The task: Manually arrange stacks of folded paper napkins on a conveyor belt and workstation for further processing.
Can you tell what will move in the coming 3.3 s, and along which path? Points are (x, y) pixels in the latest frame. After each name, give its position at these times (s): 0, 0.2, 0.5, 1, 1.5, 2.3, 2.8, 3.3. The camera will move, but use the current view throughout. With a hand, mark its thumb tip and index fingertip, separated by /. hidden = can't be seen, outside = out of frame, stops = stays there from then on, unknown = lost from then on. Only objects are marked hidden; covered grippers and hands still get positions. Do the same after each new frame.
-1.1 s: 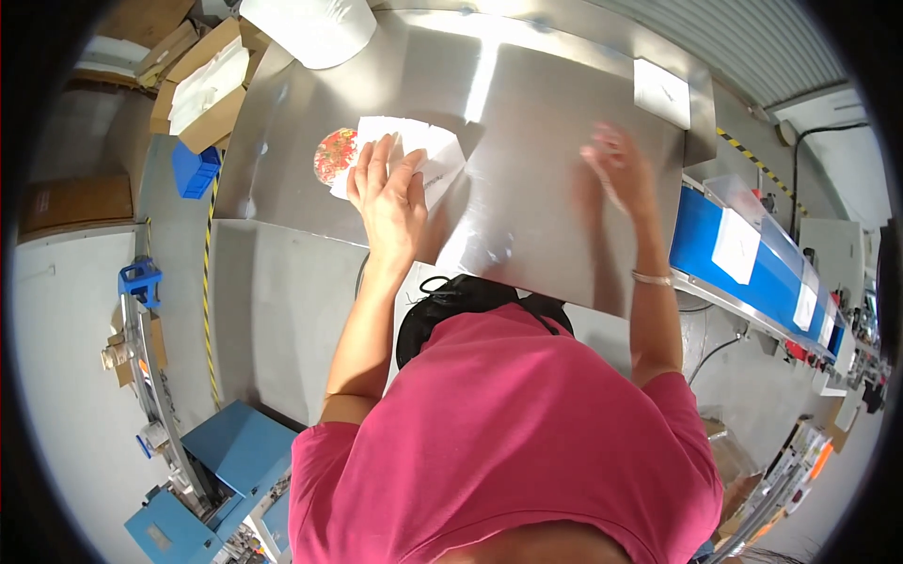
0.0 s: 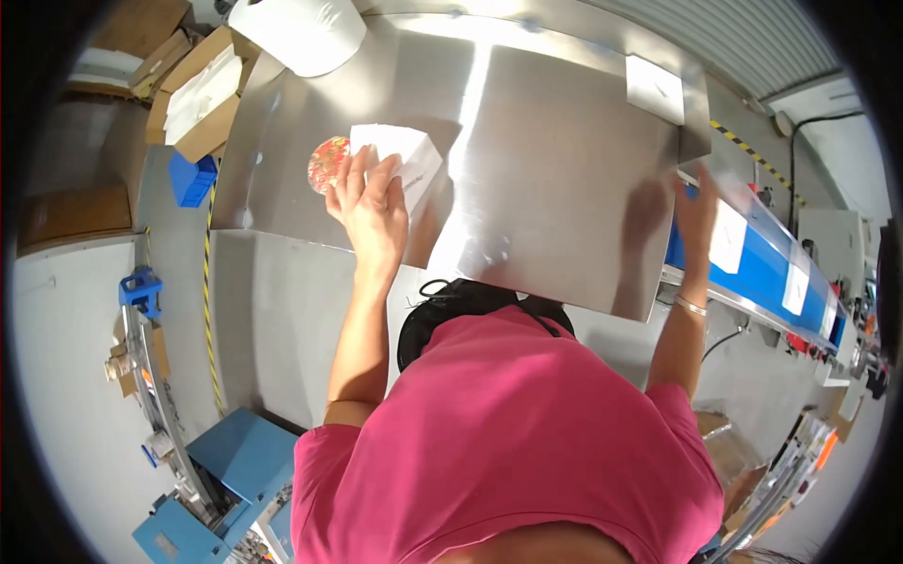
white folded napkin stack: (422, 166) (417, 166) (423, 173) (679, 230) (779, 281) (821, 316) stops
white folded napkin stack: hidden (388, 146) (395, 154) (535, 201) (654, 247) (643, 244) (765, 267) (765, 267)
white folded napkin stack: hidden (363, 144) (369, 148) (484, 168) (600, 221) (592, 215) (616, 226) (684, 228)
left hand: (392, 185)/(395, 160) (393, 187)/(401, 165) (411, 187)/(365, 150) (472, 202)/(458, 180) (587, 252)/(599, 225) (587, 247)/(573, 211) (589, 241)/(595, 225) (626, 227)/(625, 198)
right hand: (670, 179)/(694, 163) (514, 169)/(508, 129) (441, 171)/(427, 141) (667, 196)/(669, 197) (730, 232)/(749, 222) (648, 230)/(643, 212) (707, 243)/(737, 211) (706, 216)/(700, 216)

